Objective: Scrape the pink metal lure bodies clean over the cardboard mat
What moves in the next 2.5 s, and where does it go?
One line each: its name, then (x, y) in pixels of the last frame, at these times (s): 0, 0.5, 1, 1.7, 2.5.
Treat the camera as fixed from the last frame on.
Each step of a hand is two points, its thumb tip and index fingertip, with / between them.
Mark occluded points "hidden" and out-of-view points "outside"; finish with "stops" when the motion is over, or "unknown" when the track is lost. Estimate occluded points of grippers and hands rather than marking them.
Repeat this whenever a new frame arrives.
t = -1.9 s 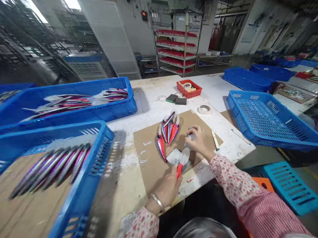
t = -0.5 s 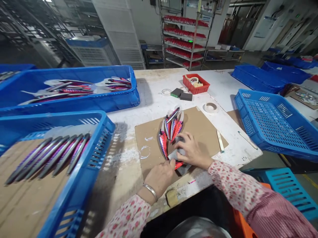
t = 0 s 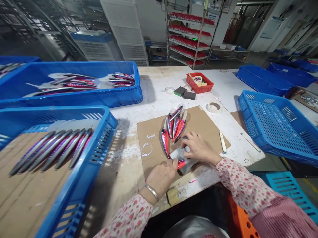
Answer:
gray sanding block: (187, 146) (178, 148) (191, 147) (196, 135) (206, 136)
right hand: (180, 153)/(180, 149) (179, 153)/(177, 149) (183, 154)/(182, 150) (191, 139)/(190, 136) (201, 136)/(202, 132)

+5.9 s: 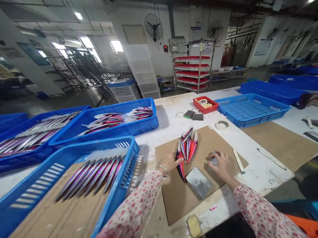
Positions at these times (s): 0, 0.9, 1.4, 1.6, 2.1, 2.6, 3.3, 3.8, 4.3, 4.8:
pink metal lure with clear lip: hidden (193, 184) (201, 184) (201, 182) (201, 182) (196, 180) (199, 182) (199, 183) stops
gray sanding block: (214, 161) (226, 161) (210, 167) (212, 159) (209, 164) (230, 171) stops
cream flat scraper: (238, 161) (238, 161) (238, 161) (238, 161) (238, 161) (237, 153) (224, 164) (217, 163) (215, 166) (216, 168)
right hand: (210, 161)/(210, 158) (219, 153)/(220, 150) (202, 167)/(203, 162) (204, 165)/(204, 160) (204, 165)/(204, 160) (231, 158)/(231, 157) (216, 160)/(213, 168) (209, 167)/(210, 171) (205, 172)/(206, 175) (206, 173)/(206, 178)

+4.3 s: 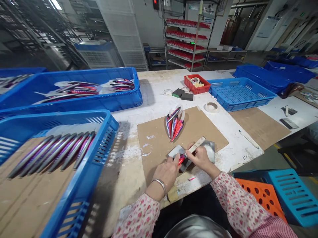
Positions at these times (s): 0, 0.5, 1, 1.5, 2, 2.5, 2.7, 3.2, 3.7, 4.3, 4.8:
cream flat scraper: (196, 145) (197, 147) (198, 146) (198, 146) (198, 146) (199, 147) (200, 148) (199, 148) (201, 142) (182, 138) (182, 137)

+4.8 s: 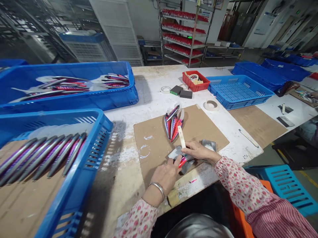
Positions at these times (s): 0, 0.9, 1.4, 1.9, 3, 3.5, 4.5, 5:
cream flat scraper: (182, 138) (182, 137) (182, 137) (181, 137) (184, 138) (182, 139) (201, 137) (208, 141)
left hand: (178, 168)/(180, 156) (178, 167)/(180, 156) (178, 167)/(180, 156) (179, 166)/(180, 157) (179, 166)/(180, 156) (179, 166)/(180, 156) (177, 169)/(180, 156) (176, 162)/(175, 160)
right hand: (181, 150)/(185, 153) (181, 150)/(185, 153) (181, 150)/(185, 153) (181, 149)/(183, 151) (181, 149)/(184, 152) (181, 149)/(183, 150) (191, 148)/(190, 150) (194, 146)/(192, 147)

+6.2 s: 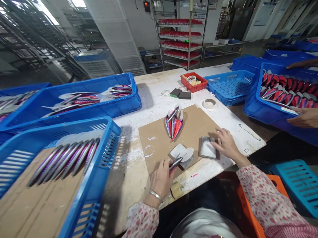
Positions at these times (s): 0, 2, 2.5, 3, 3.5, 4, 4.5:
gray sanding block: (208, 148) (189, 146) (189, 150) (188, 147) (184, 152) (185, 144) (180, 157)
right hand: (212, 143)/(211, 134) (182, 149)/(182, 142) (182, 150)/(182, 143) (185, 150)/(183, 145) (186, 150)/(184, 145) (186, 147)/(185, 143) (184, 152)/(182, 147)

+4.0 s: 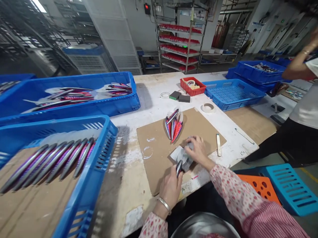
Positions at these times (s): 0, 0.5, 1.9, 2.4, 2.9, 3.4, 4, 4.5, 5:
gray sanding block: (189, 146) (186, 158) (189, 147) (184, 152) (195, 143) (179, 150) (187, 147) (172, 151) (186, 147)
right hand: (187, 150)/(185, 145) (185, 154)/(182, 149) (184, 149)/(184, 145) (183, 152)/(183, 146) (191, 142)/(190, 138) (177, 153)/(177, 148) (179, 153)/(177, 149) (174, 155)/(173, 150) (179, 152)/(178, 148)

